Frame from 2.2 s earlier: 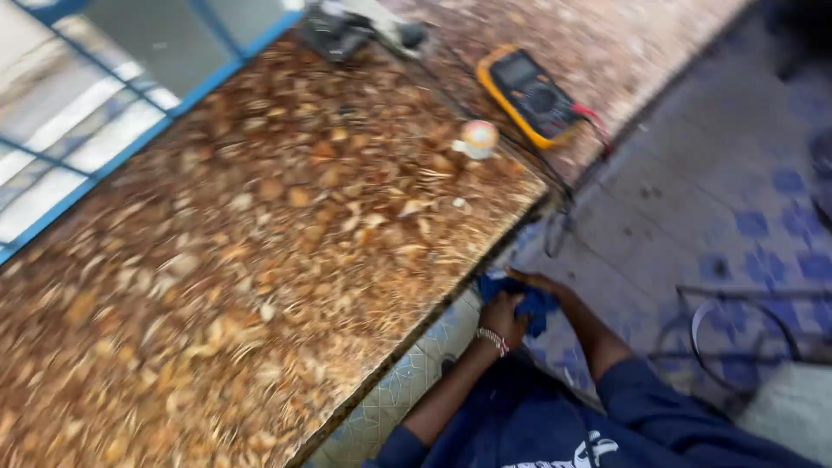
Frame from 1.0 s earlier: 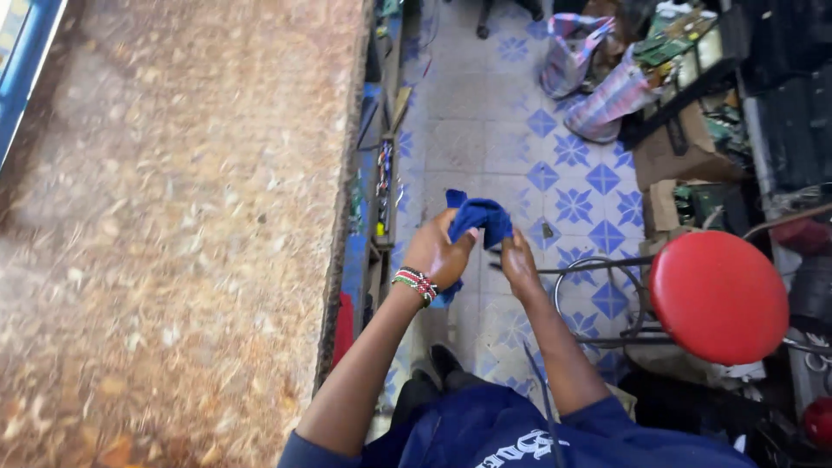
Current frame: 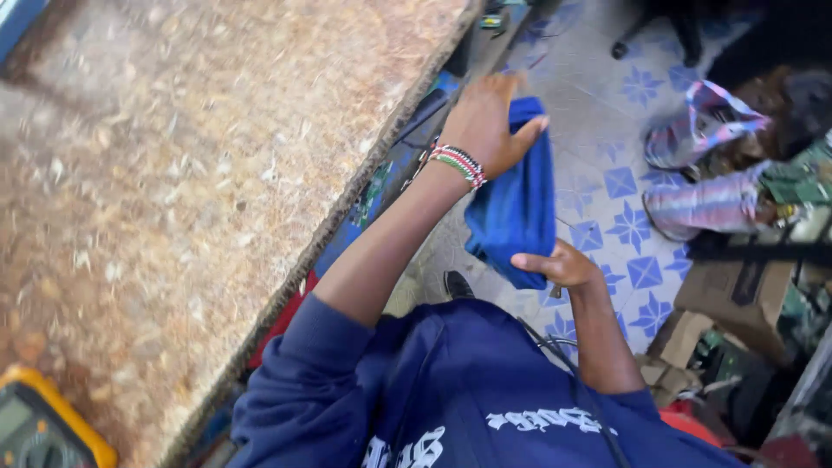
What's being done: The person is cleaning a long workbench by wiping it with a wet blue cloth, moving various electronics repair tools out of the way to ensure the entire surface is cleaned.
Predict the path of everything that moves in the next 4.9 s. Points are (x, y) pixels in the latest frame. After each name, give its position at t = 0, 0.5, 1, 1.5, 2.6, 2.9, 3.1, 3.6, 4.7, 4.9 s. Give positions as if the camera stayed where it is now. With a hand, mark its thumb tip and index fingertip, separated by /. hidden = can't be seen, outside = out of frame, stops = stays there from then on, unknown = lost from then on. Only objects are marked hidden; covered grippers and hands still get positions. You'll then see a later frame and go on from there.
blue cloth: (516, 202) (479, 256) (376, 267) (404, 274) (113, 178) (2, 372) outside (34, 388) (26, 408) (12, 419)
yellow and black multimeter: (46, 426) (46, 426) (46, 426) (46, 426) (46, 426) (77, 439) (90, 440) (96, 460) (80, 444) (74, 443)
left hand: (541, 119)/(519, 80) (441, 241)/(445, 248) (318, 348)/(313, 366) (440, 304)/(442, 279) (100, 440)/outside (119, 444)/outside (121, 447)/outside (106, 460)/outside (113, 451)/outside (109, 454)/outside
right hand: (515, 261)/(506, 235) (471, 262)/(482, 256) (435, 227)/(426, 212) (414, 228)/(421, 215) (153, 243)/(162, 224) (45, 437)/(54, 407) outside/(29, 436) (87, 433)/(79, 419) (82, 459)/(87, 435) (55, 467)/(54, 451)

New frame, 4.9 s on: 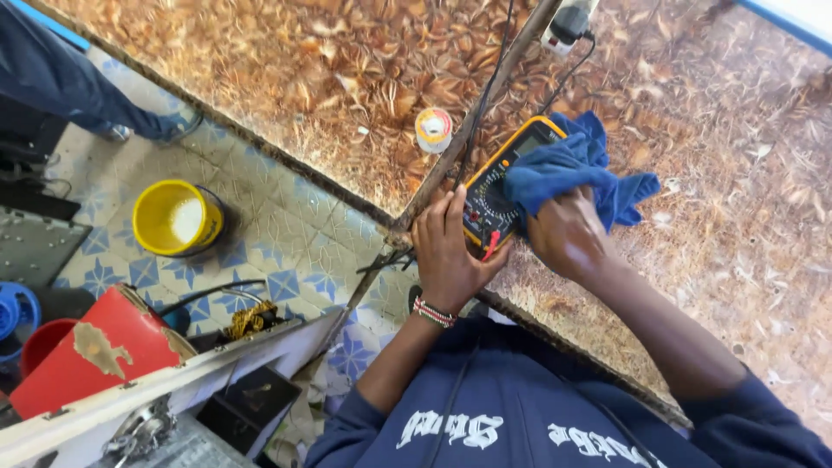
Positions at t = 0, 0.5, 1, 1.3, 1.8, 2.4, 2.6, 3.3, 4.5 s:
blue cloth: (575, 175) (562, 173) (564, 172) (542, 175) (538, 167) (571, 217) (568, 234) (642, 173) (636, 173)
yellow and black multimeter: (501, 189) (497, 184) (493, 185) (475, 227) (469, 219) (515, 175) (516, 179) (323, 98) (348, 93)
left hand: (510, 241)/(461, 187) (506, 241)/(459, 185) (508, 236)/(456, 182) (504, 234)/(439, 183) (504, 240)/(442, 183) (506, 243)/(459, 184) (512, 241)/(465, 176) (350, 142)/(278, 112) (405, 158)/(404, 136)
right hand: (510, 202)/(521, 197) (502, 228)/(520, 232) (508, 223)/(534, 235) (495, 228)/(524, 240) (486, 225)/(520, 231) (517, 231)/(528, 241) (535, 247)/(550, 244) (588, 165)/(617, 163) (594, 173)/(622, 179)

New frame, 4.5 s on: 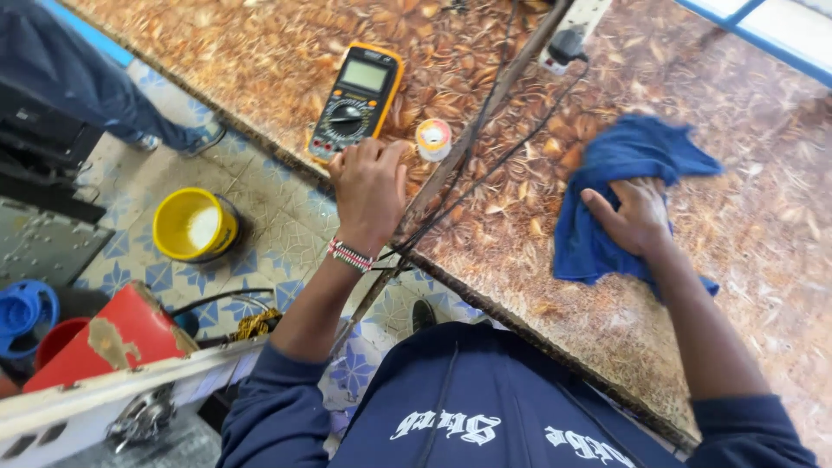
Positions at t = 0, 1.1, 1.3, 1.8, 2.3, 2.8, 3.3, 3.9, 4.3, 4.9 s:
blue cloth: (627, 192) (647, 157) (635, 148) (629, 56) (578, 154) (661, 98) (575, 201) (554, 160) (528, 190) (493, 259)
white power strip: (577, 29) outside outside outside outside outside (577, 26) stops
black power cord with plug: (501, 159) (501, 159) (501, 159) (501, 159) (501, 159) (501, 159) (487, 165) (465, 176) (476, 174) (488, 150)
left hand: (405, 167)/(405, 147) (572, 13)/(551, 16) (593, 18)/(576, 18) outside/(577, 0) (605, 10)/(579, 18) (583, 21)/(557, 20) (605, 76)/(569, 50) (436, 261)/(409, 228) (409, 251)/(409, 232) (393, 225)/(389, 212)
right hand: (586, 191)/(615, 198) (579, 142)/(581, 125) (604, 123)/(619, 84) (578, 19)/outside (548, 146)/(566, 86) (612, 94)/(659, 52) (508, 185)/(537, 143) (498, 145)/(524, 100) (472, 180)/(498, 132) (489, 298)/(451, 245)

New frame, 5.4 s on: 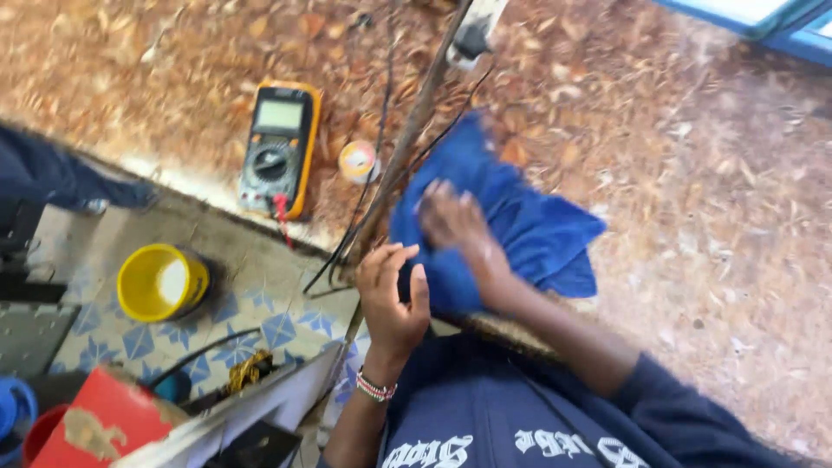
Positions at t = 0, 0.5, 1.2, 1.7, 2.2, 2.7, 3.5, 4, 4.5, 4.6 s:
blue cloth: (497, 221) (667, 245) (715, 95) (701, 120) (804, 252) (584, 324) outside (809, 144) outside outside
left hand: (416, 266)/(411, 248) (426, 252)/(427, 252) (411, 256)/(409, 257) (411, 249)/(415, 251) (411, 257)/(408, 259) (412, 264)/(416, 264) (577, 325)/(570, 322) (568, 314)/(556, 306) (567, 320)/(562, 318) (564, 312)/(553, 299)
right hand: (454, 230)/(434, 199) (625, 199)/(665, 158) (702, 83)/(717, 44) (663, 111)/(693, 88) (800, 256)/outside (566, 362)/(611, 314) outside (800, 149)/(803, 105) outside outside

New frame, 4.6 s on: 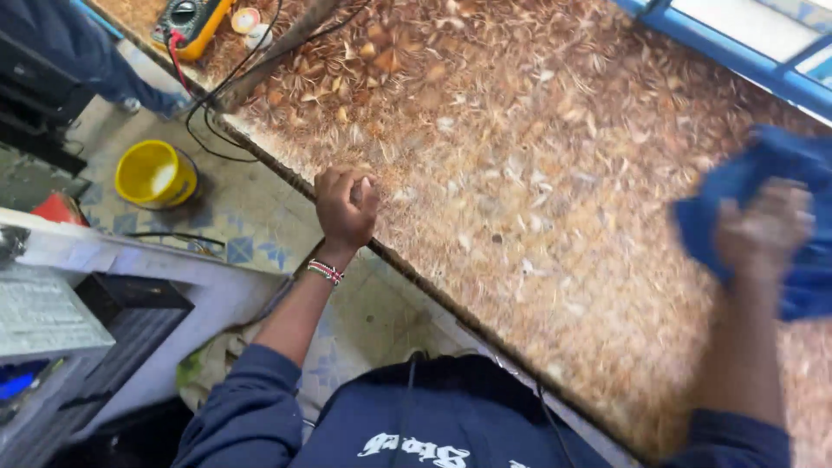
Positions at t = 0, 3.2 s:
blue cloth: (761, 218) outside
left hand: (368, 183)/(370, 177) (560, 334)/(559, 324)
right hand: (729, 200)/(783, 179) (804, 467)/outside

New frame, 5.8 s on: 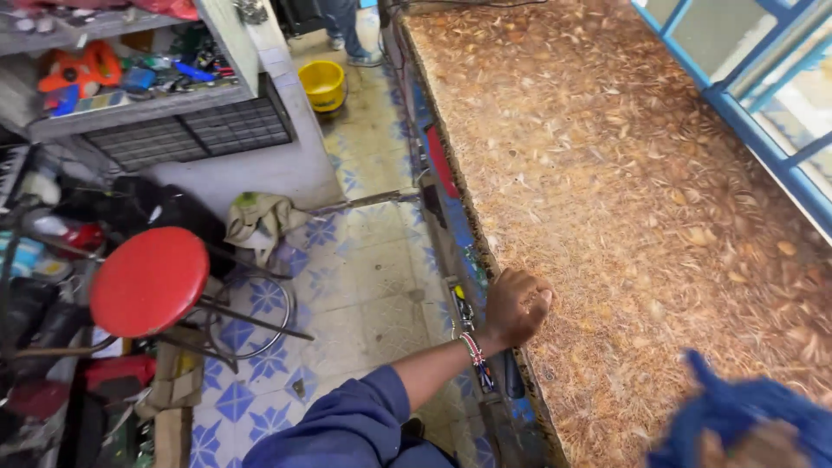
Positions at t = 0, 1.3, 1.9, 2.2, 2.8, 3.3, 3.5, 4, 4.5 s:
blue cloth: (741, 419) outside outside outside outside outside outside outside outside
left hand: (547, 293)/(550, 298) (549, 290)/(545, 292) (575, 383)/(577, 382) (556, 361)/(545, 365) (570, 381)/(561, 381) (574, 388)/(567, 387) (552, 369)/(556, 375) (553, 365)/(549, 371) (545, 354)/(531, 367)
right hand: (692, 420)/(680, 439) outside outside outside outside outside outside outside outside

